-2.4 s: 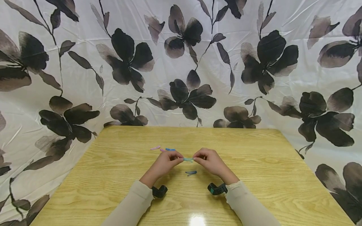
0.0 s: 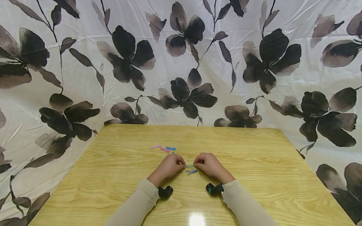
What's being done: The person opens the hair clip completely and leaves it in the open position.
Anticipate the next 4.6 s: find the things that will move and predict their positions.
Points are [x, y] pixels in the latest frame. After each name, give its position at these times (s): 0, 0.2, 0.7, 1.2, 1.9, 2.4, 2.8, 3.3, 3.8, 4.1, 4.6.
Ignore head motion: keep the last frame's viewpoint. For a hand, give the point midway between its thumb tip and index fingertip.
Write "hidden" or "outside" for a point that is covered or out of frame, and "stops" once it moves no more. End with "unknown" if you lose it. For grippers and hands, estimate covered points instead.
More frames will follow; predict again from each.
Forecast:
left hand: [180, 165] [180, 165] [180, 166] [180, 166] [177, 163] [172, 154] [165, 148] [158, 146] [155, 146] stops
right hand: [188, 164] [188, 164] [188, 164] [188, 164] [187, 164] [183, 158] [177, 153] [170, 152] [165, 150] stops

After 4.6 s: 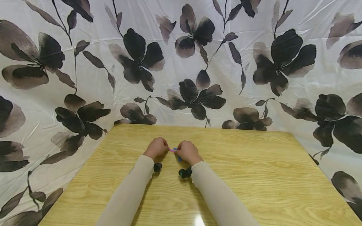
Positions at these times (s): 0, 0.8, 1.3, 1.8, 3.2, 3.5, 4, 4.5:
bright pink hair clip: [172, 151] [172, 151] [172, 151] [177, 150] [189, 158] [189, 160] stops
left hand: [163, 148] [162, 151] [163, 150] [168, 149] [180, 157] [179, 160] stops
right hand: [171, 153] [171, 152] [171, 151] [175, 149] [188, 157] [188, 160] stops

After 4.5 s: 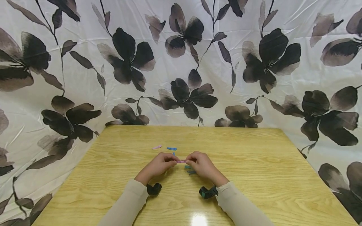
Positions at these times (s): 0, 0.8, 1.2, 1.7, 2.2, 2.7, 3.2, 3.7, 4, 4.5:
bright pink hair clip: [181, 161] [181, 162] [181, 163] [181, 163] [181, 164] [181, 165] [181, 165] [180, 166] stops
left hand: [173, 161] [174, 161] [174, 161] [174, 162] [173, 163] [173, 163] [173, 163] [172, 164] [172, 166] [173, 168]

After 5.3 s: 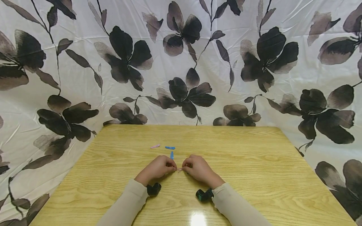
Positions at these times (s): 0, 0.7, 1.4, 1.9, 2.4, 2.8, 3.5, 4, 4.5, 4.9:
left hand: [171, 168] [171, 168] [171, 166] [170, 166] [166, 160] [165, 154] [166, 151] stops
right hand: [177, 167] [177, 167] [177, 167] [176, 167] [174, 165] [172, 163] [170, 162] stops

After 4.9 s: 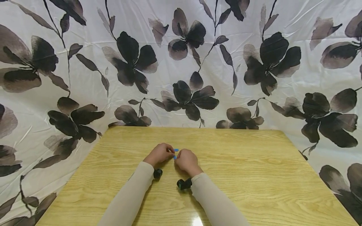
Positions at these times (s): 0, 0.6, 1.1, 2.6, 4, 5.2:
light blue hair clip: [175, 157] [175, 157] [175, 156] [183, 158] stops
left hand: [170, 153] [168, 154] [167, 154] [175, 159] stops
right hand: [174, 161] [175, 161] [173, 158] [182, 158] [182, 161] [182, 161]

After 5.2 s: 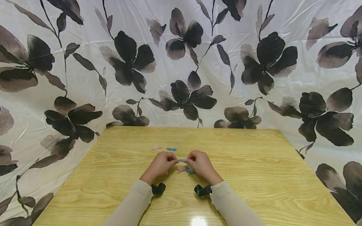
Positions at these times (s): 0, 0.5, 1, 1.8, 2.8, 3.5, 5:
left hand: [173, 161] [173, 161] [173, 162] [173, 160] [170, 158] [168, 160] [169, 166]

